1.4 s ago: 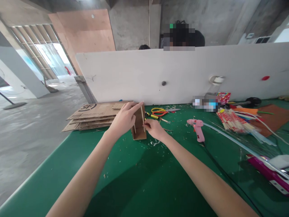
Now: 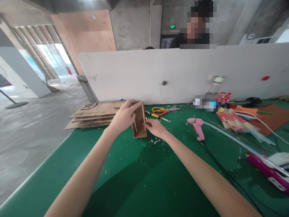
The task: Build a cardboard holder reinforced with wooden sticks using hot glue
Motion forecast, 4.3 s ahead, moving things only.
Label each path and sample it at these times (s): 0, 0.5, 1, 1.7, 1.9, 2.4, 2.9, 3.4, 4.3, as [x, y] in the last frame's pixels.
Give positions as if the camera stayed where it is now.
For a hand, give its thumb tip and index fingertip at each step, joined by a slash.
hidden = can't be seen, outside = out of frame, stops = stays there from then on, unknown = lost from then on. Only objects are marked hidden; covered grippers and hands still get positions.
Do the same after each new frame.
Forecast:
left hand: [131, 112]/[143, 101] [131, 112]/[143, 102] [133, 112]/[140, 98] [135, 116]/[129, 96] [134, 116]/[130, 98] [135, 116]/[133, 100] [136, 122]/[136, 104] [135, 121]/[136, 105] [135, 122]/[135, 108]

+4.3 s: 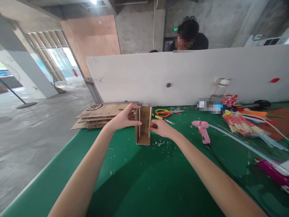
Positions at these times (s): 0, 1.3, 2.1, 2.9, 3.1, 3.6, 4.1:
left hand: [141, 123]/[140, 110] [141, 124]/[140, 102] unknown
right hand: [149, 129]/[151, 130] [148, 130]/[150, 131] [149, 119]/[149, 123] [145, 130]/[148, 134] [144, 131]/[148, 134] [144, 131]/[149, 135] [146, 136]/[150, 137]

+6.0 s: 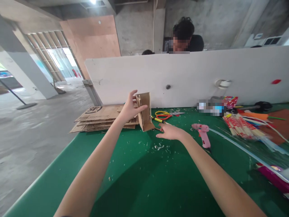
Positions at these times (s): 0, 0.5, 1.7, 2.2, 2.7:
cardboard holder with wooden sticks: [145, 112] [152, 100] [158, 103] stops
left hand: [146, 106]/[137, 91] [155, 95]/[146, 81] [162, 101]/[149, 90] [153, 120]/[149, 107] [133, 158]/[138, 153]
right hand: [157, 136]/[158, 128] [166, 120]/[164, 118] [163, 124]/[164, 124] [166, 133]/[171, 136] [200, 143]/[205, 147]

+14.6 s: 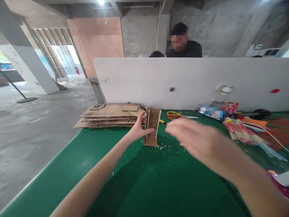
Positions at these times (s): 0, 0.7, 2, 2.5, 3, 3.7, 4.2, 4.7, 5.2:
cardboard holder with wooden sticks: [152, 127] [156, 117] [160, 103] stops
small flat cardboard pieces: [130, 108] [130, 108] [130, 108] hidden hidden [151, 135] [153, 138] [155, 138] [150, 145]
left hand: [153, 129]/[145, 112] [154, 116]/[151, 101] [159, 101]/[153, 97] unknown
right hand: [170, 146]/[160, 145] [149, 170]/[150, 171] [150, 167]/[150, 167] [150, 167]/[150, 169] [150, 166]/[149, 169] [153, 140]/[153, 140] [155, 141]/[154, 152] [156, 140]/[157, 149] [164, 151]/[168, 164]

